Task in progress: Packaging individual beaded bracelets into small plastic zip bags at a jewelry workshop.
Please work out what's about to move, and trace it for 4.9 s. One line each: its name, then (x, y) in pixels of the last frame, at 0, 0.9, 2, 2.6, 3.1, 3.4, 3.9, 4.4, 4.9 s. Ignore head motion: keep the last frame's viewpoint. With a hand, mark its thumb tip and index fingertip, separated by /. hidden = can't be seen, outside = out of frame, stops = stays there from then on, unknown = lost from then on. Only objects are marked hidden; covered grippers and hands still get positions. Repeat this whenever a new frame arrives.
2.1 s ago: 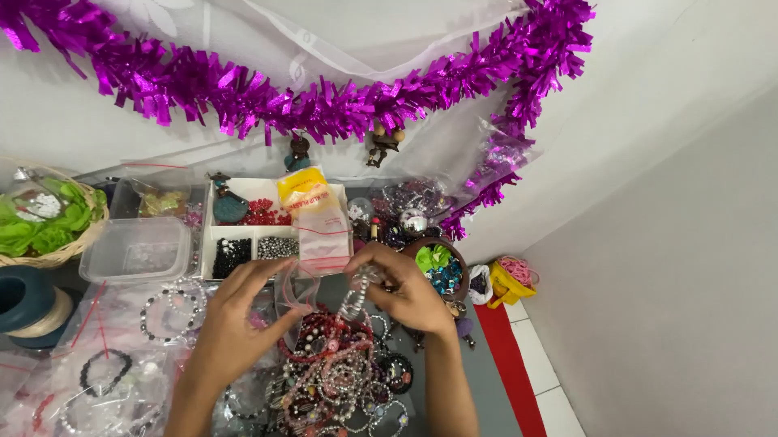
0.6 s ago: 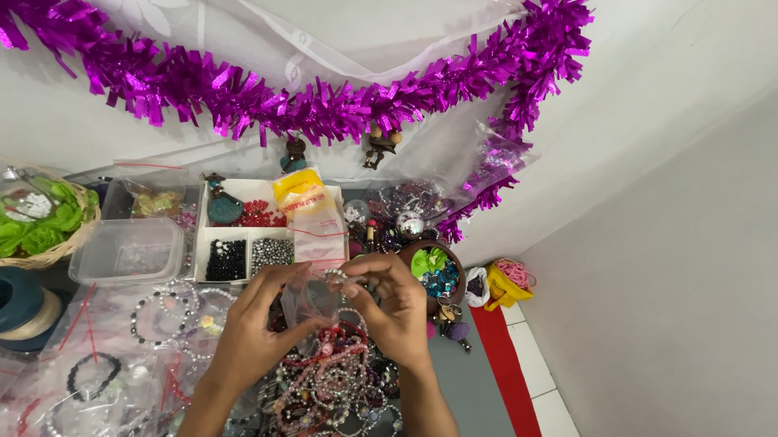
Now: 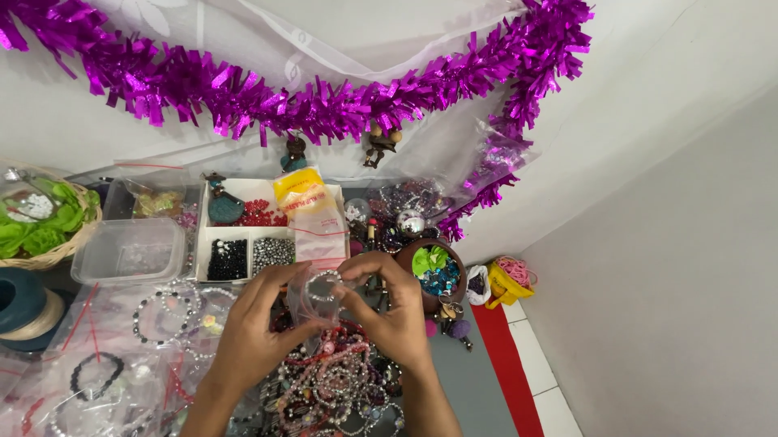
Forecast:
silver beaded bracelet: (323, 286) (307, 294) (302, 292) (305, 288) (303, 288) (307, 297) (312, 305) stops
small clear zip bag: (312, 300) (301, 294) (303, 271) (300, 263) (301, 266) (308, 275) (317, 281) stops
left hand: (326, 330)/(306, 266) (326, 318)/(300, 260) (305, 306)/(296, 285) (289, 286)/(293, 276) (283, 289)/(290, 268) (289, 295)/(298, 279) (300, 305)/(304, 280) (301, 305)/(300, 278) (305, 307)/(314, 286)
right hand: (336, 288)/(344, 276) (319, 316)/(317, 294) (321, 284)/(333, 231) (326, 284)/(332, 243) (331, 259)/(322, 259) (353, 247)/(344, 247) (348, 244)/(342, 243) (353, 241)/(346, 243) (347, 247)/(341, 251)

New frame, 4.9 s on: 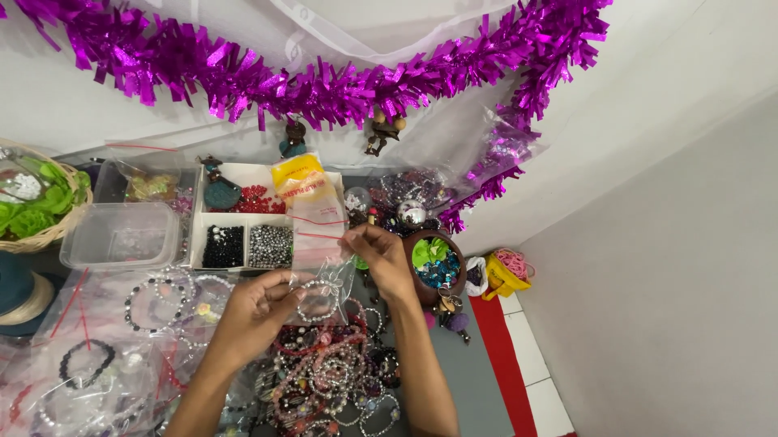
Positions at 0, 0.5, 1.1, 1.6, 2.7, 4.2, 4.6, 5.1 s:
silver beaded bracelet: (316, 300) (320, 303) (317, 301) (321, 307) (317, 319) (291, 279) (289, 284) (213, 300)
small clear zip bag: (322, 277) (325, 279) (325, 276) (328, 281) (329, 296) (279, 253) (270, 254) (130, 295)
left hand: (305, 300)/(314, 278) (305, 305)/(312, 281) (305, 300)/(317, 278) (308, 306)/(322, 288) (307, 315)/(322, 297) (286, 287)/(281, 260) (266, 281)/(268, 270) (139, 303)/(142, 304)
right hand: (349, 239)/(343, 243) (347, 242)/(341, 244) (348, 241)/(342, 245) (350, 237)/(341, 236) (338, 256)/(334, 258) (317, 281)/(317, 273) (317, 273)/(320, 274) (327, 261)/(325, 254)

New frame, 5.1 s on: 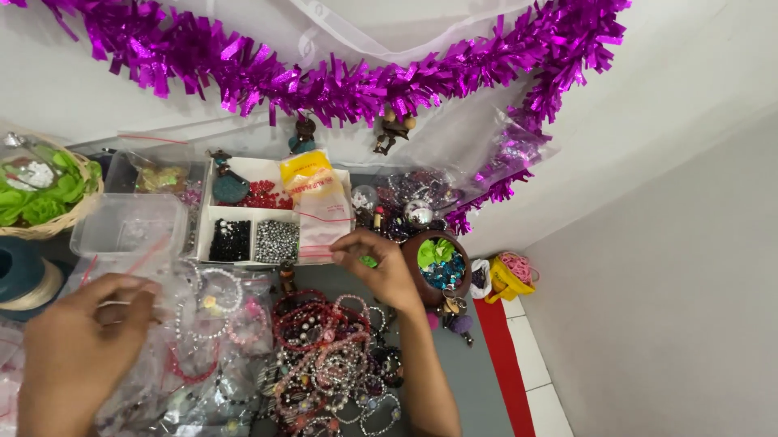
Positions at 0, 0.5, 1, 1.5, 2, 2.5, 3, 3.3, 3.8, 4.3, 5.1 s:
silver beaded bracelet: (223, 293) (158, 304) stops
small clear zip bag: hidden hidden hidden (327, 239) (312, 280) (307, 282) (325, 278) (328, 281) (284, 258) (275, 262) (279, 263)
bunch of beaded bracelets: (333, 363) (333, 363) (333, 363) (333, 363) (333, 363) (333, 363) (333, 363) (333, 363) (340, 362) (345, 334) (335, 379)
left hand: (148, 293)/(150, 294) (79, 294)/(93, 311) (93, 275)/(72, 296) (185, 274)/(178, 252) (308, 293)/(316, 289) (313, 301)/(302, 309) (328, 315)/(313, 255) (335, 307)/(317, 252) (299, 279)/(275, 232) (283, 278)/(263, 228) (290, 283)/(269, 231)
right hand: (335, 258)/(333, 251) (335, 257)/(338, 247) (343, 262)/(337, 238) (345, 254)/(349, 256) (330, 300)/(338, 297) (333, 293)/(314, 292) (327, 301)/(336, 262) (323, 307)/(331, 271) (357, 377)/(347, 310) (379, 328)/(370, 285) (331, 316)/(323, 292)

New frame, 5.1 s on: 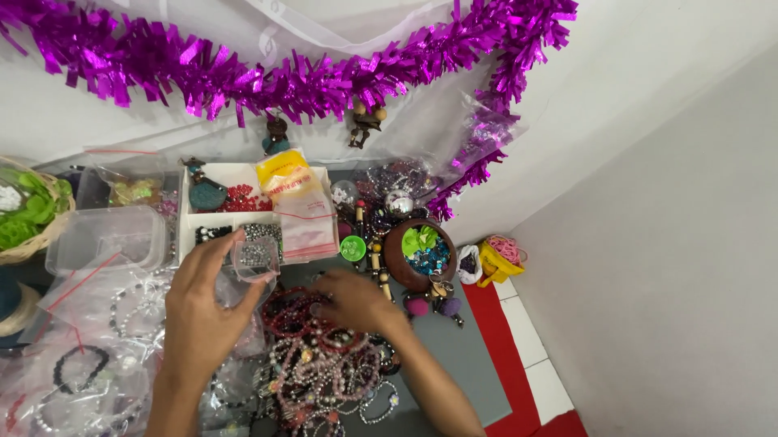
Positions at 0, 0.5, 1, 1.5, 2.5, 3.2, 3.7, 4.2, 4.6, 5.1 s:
small clear zip bag: (253, 262) (263, 275) (293, 282) (295, 287) (290, 291) (287, 295) (310, 302) (312, 291) (301, 258) (288, 251)
purple beaded bracelet: hidden (340, 272) (332, 272) (307, 279) (299, 276) (289, 281) (304, 321) (306, 315) (298, 283) (288, 273)
left hand: (267, 281)/(239, 231) (274, 294)/(254, 238) (301, 304)/(285, 258) (310, 309)/(295, 256) (307, 310)/(286, 254) (302, 298)/(285, 260) (296, 311)/(304, 282) (316, 327)/(313, 292) (303, 301)/(293, 266) (283, 266)/(274, 251)
right hand: (315, 312)/(306, 289) (337, 270)/(325, 258) (344, 266)/(327, 248) (315, 269)/(303, 252) (308, 261)/(305, 250) (310, 265)/(298, 257) (326, 263)/(322, 260) (324, 250)/(324, 244) (322, 274)/(329, 226) (306, 290)/(309, 239)

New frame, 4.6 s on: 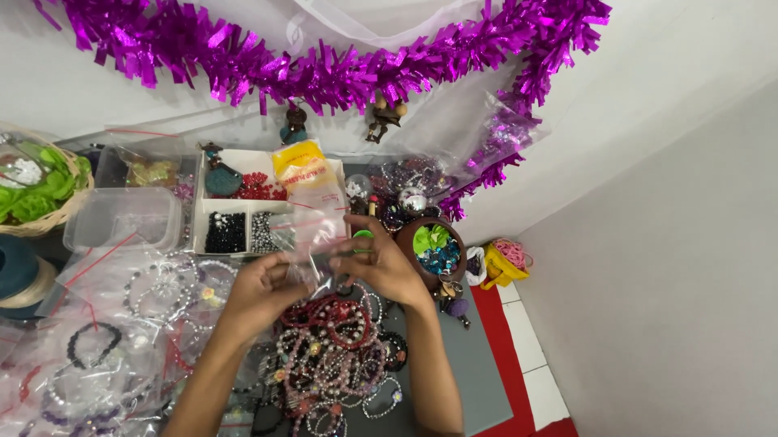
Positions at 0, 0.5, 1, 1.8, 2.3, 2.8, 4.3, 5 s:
purple beaded bracelet: (311, 274) (302, 263) (304, 264) (297, 283) (281, 258) (276, 257) (287, 254) (287, 251)
left hand: (316, 292)/(307, 256) (299, 256)/(289, 241) (301, 268)/(291, 243) (301, 276)/(300, 258) (279, 255)/(279, 243) (277, 262)/(275, 246) (280, 251)/(285, 237) (281, 247)/(288, 238)
right hand: (336, 266)/(345, 219) (318, 281)/(324, 230) (330, 276)/(332, 232) (351, 240)/(349, 241) (353, 242)/(351, 240) (347, 244)/(342, 244) (345, 236)/(348, 240) (342, 235)/(342, 239)

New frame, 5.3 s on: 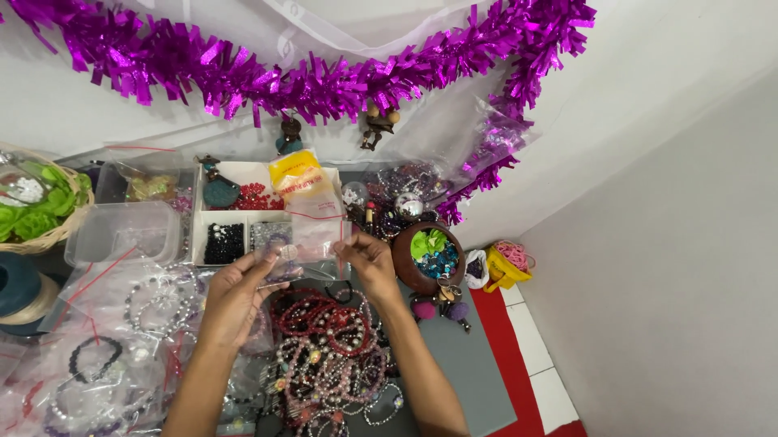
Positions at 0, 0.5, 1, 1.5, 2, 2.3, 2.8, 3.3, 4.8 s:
small clear zip bag: (305, 250) (305, 255) (307, 260) (307, 257) (299, 253) (294, 252) (290, 249) (286, 253) (246, 330)
purple beaded bracelet: (281, 259) (281, 263) (284, 264) (284, 265) (275, 262) (269, 260) (263, 258) (261, 256) hidden
left hand: (273, 258)/(279, 248) (277, 261)/(280, 251) (281, 264)/(284, 254) (281, 266)/(282, 253) (269, 261)/(270, 248) (266, 259)/(267, 249) (255, 262)/(255, 243) (256, 262)/(256, 245) (236, 329)/(240, 319)
right hand: (332, 245)/(336, 250) (339, 240)/(344, 244) (343, 238)/(347, 242) (346, 236)/(346, 239) (321, 250)/(326, 257) (326, 251)/(327, 258) (317, 274)/(322, 278) (314, 277)/(316, 278) (315, 272)/(311, 263)

